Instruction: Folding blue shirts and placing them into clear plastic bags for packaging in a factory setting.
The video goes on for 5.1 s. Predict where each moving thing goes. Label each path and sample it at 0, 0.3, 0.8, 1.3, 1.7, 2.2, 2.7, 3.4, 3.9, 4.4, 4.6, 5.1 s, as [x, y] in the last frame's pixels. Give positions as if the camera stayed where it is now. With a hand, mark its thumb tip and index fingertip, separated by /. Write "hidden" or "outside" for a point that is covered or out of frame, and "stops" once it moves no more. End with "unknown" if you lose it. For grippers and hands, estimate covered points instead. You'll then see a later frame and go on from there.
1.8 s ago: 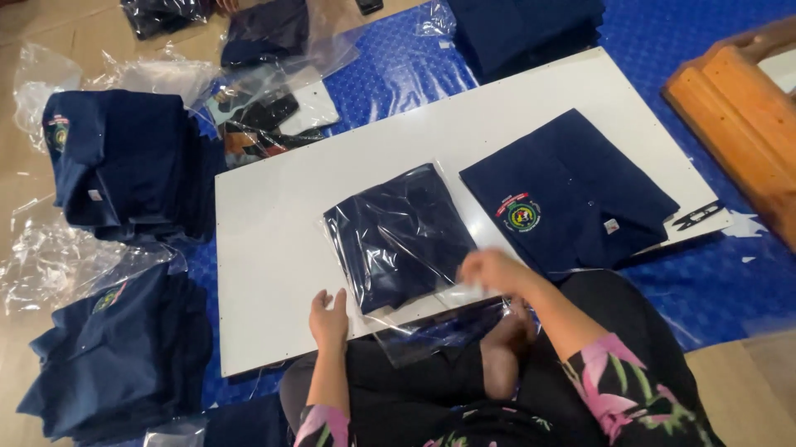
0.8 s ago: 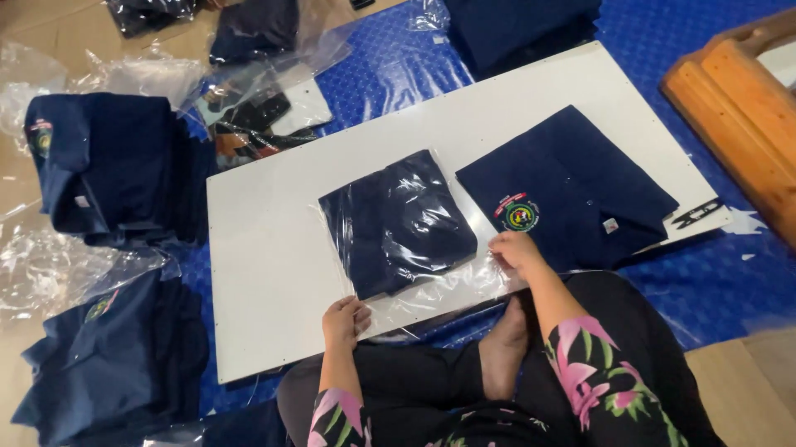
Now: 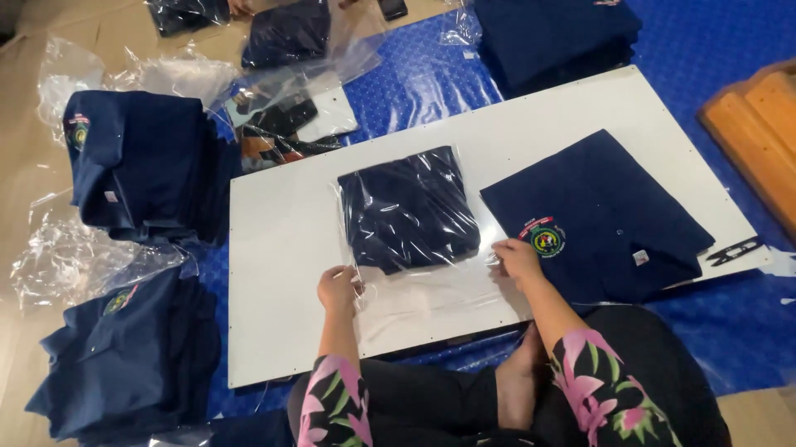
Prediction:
navy shirt in clear plastic bag: [409, 216] [410, 225] [418, 236] [416, 241] [417, 245] [413, 243] [415, 243] [406, 219] [402, 222] stops
left hand: [352, 269]/[345, 269] [347, 292]/[353, 302] [362, 310]/[362, 310] [359, 308]/[362, 307] [362, 306]/[363, 308] [373, 312]/[375, 314] [343, 334]/[346, 301] [361, 304]/[355, 305] [362, 328]/[352, 318] [359, 322]/[356, 318] [358, 329]/[347, 312] [361, 332]/[349, 313]
right hand: [493, 248]/[492, 246] [485, 240]/[488, 256] [501, 240]/[503, 250] [487, 254]/[490, 257] [480, 268]/[488, 268] [452, 286]/[451, 279] [503, 272]/[505, 255] [510, 263]/[510, 245] [384, 317]/[386, 316] [359, 331]/[367, 330] [356, 332]/[369, 327] [379, 343]/[389, 340]

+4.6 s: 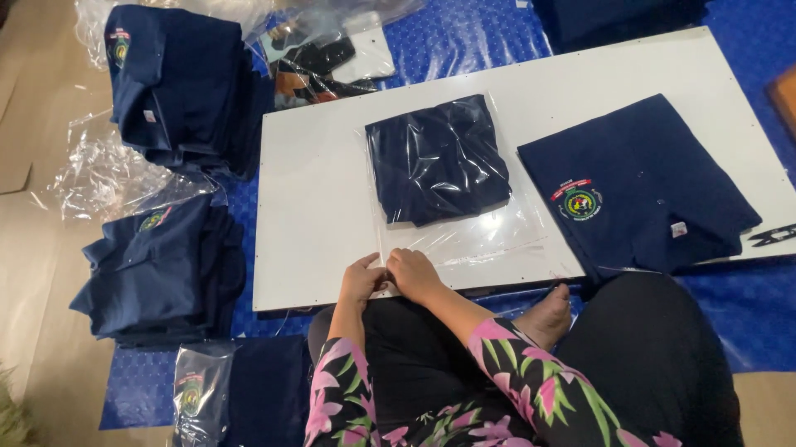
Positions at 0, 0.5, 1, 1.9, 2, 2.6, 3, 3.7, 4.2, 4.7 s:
navy shirt in clear plastic bag: [438, 168] [437, 171] [441, 172] [441, 170] [441, 169] [440, 179] [445, 184] stops
thin clear adhesive backing strip: hidden [403, 274] [647, 252] hidden hidden hidden hidden hidden hidden hidden
left hand: [385, 273]/[375, 257] [389, 276]/[377, 258] [388, 283]/[379, 262] [392, 269]/[392, 237] [393, 268]/[396, 243] [389, 273]/[390, 267] [381, 261]/[383, 263] [374, 247]/[378, 255] [374, 244]/[376, 251] [380, 247]/[377, 256]
right hand: [383, 276]/[395, 273] [407, 287]/[416, 287] [756, 266]/[758, 268] [524, 219]/[510, 206] [525, 226]/[511, 215] [542, 228]/[529, 223] [544, 218]/[538, 220] [534, 210]/[530, 217] [537, 205]/[540, 219] [534, 205]/[542, 218]

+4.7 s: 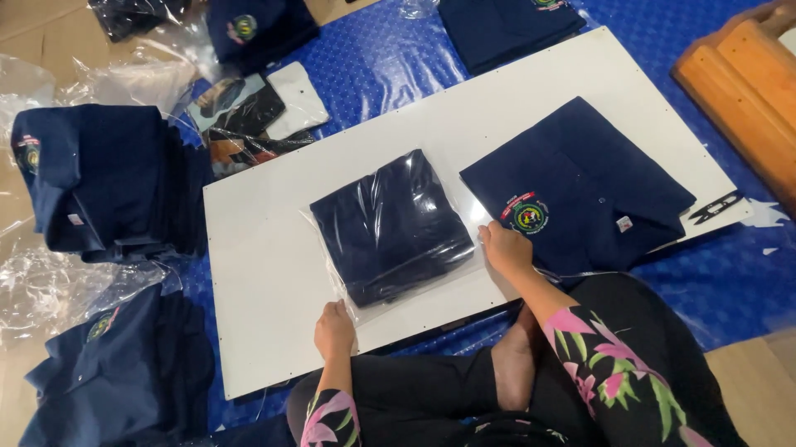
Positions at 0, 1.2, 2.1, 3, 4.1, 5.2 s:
navy shirt in clear plastic bag: [392, 230] [394, 231] [394, 231] [402, 240] [408, 244] [392, 234]
left hand: [341, 302]/[341, 310] [340, 299]/[343, 301] [334, 300]/[337, 299] [334, 302]/[343, 304] [340, 330]/[346, 322] [340, 329]/[330, 294]
right hand: [482, 228]/[493, 238] [482, 228]/[488, 229] [478, 232]/[485, 233] [507, 228]/[505, 233] [512, 272]/[502, 261] [503, 253]/[486, 230]

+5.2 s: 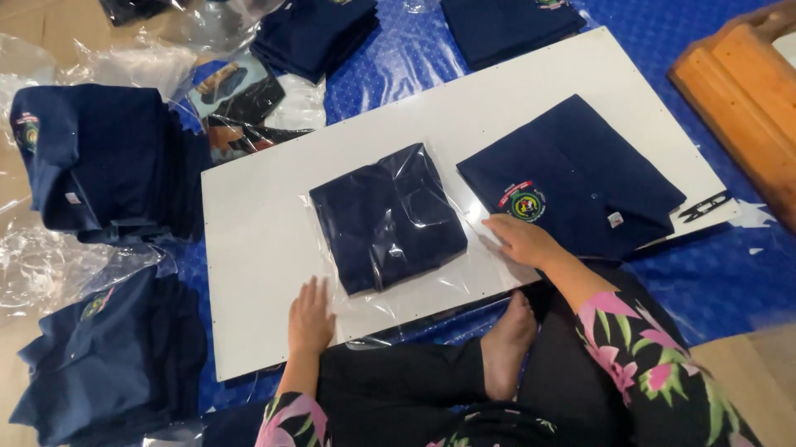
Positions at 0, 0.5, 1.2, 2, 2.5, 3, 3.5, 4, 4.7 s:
left hand: [333, 315]/[325, 281] [349, 320]/[350, 312] [342, 310]/[342, 306] [331, 293]/[338, 306] [336, 291]/[338, 305] [369, 294]/[371, 280] [403, 296]/[367, 263] [426, 300]/[399, 254] [339, 260]/[352, 259]
right hand: [497, 246]/[481, 222] [481, 261]/[478, 262] [482, 241]/[476, 242] [477, 229]/[478, 238] [477, 231]/[480, 240] [449, 244]/[448, 234] [451, 250]/[465, 223] [464, 246]/[470, 246] [474, 243]/[471, 238]

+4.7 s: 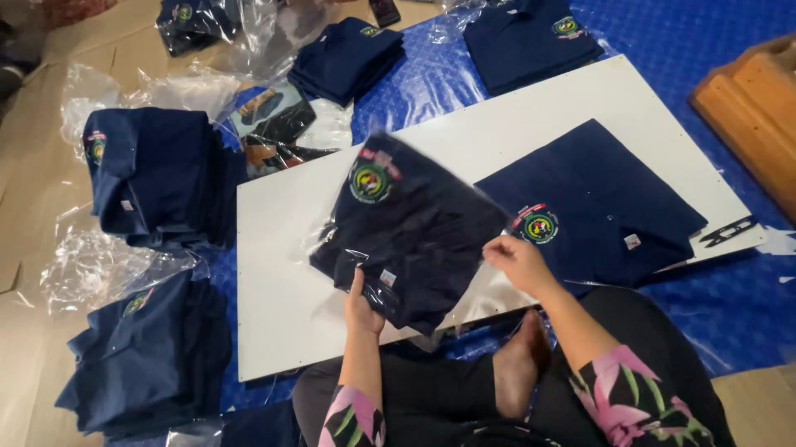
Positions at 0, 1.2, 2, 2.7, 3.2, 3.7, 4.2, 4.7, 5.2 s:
navy shirt in clear plastic bag: [410, 233] [315, 318] outside [234, 426] stops
folded navy shirt with logo: [590, 205] [590, 205] [590, 205] [583, 199] [586, 197] [485, 240] [446, 245] stops
left hand: [358, 266]/[370, 265] [288, 343]/[275, 340] outside [265, 410]/[224, 418] [384, 305]/[381, 298] [383, 301]/[386, 301] [394, 304]/[382, 302] [379, 306]/[380, 307] [383, 304]/[382, 305]
right hand: [487, 254]/[485, 248] [478, 292]/[482, 280] [466, 304]/[466, 290] [530, 247]/[529, 237] [528, 239]/[529, 237] [436, 275]/[427, 258] [504, 251]/[502, 240] [521, 235]/[521, 236] [513, 246]/[516, 240]

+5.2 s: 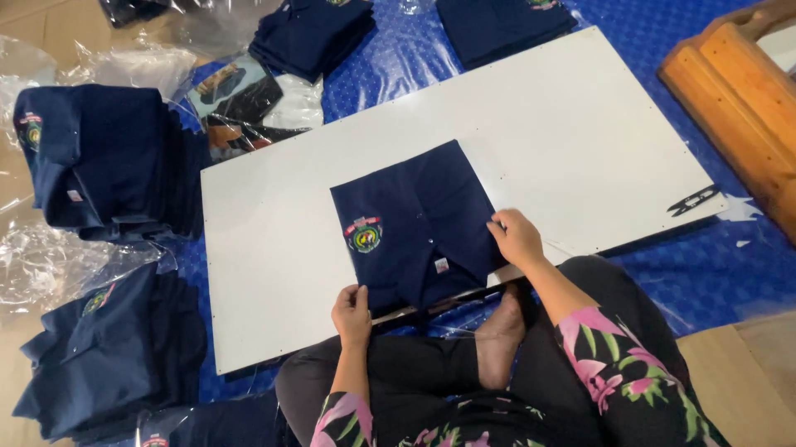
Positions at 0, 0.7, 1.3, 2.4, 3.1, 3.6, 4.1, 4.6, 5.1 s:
folded navy shirt with logo: [419, 227] [414, 238] [410, 239] [357, 236] [417, 221] [425, 194] [429, 201] [432, 197] [435, 190]
left hand: [361, 289]/[360, 289] [379, 291]/[370, 291] [372, 283]/[366, 283] [351, 288]/[345, 277] [385, 291]/[382, 275] [382, 279]/[375, 257] [373, 246]/[368, 258] [379, 247]/[364, 255] [382, 234]/[372, 228]
right hand: [490, 225]/[493, 219] [494, 219]/[503, 215] [486, 237]/[504, 230] [416, 208]/[413, 210] [486, 218]/[480, 206] [501, 191]/[491, 176] [492, 191]/[499, 180] [490, 187]/[502, 183] [494, 173]/[492, 173]

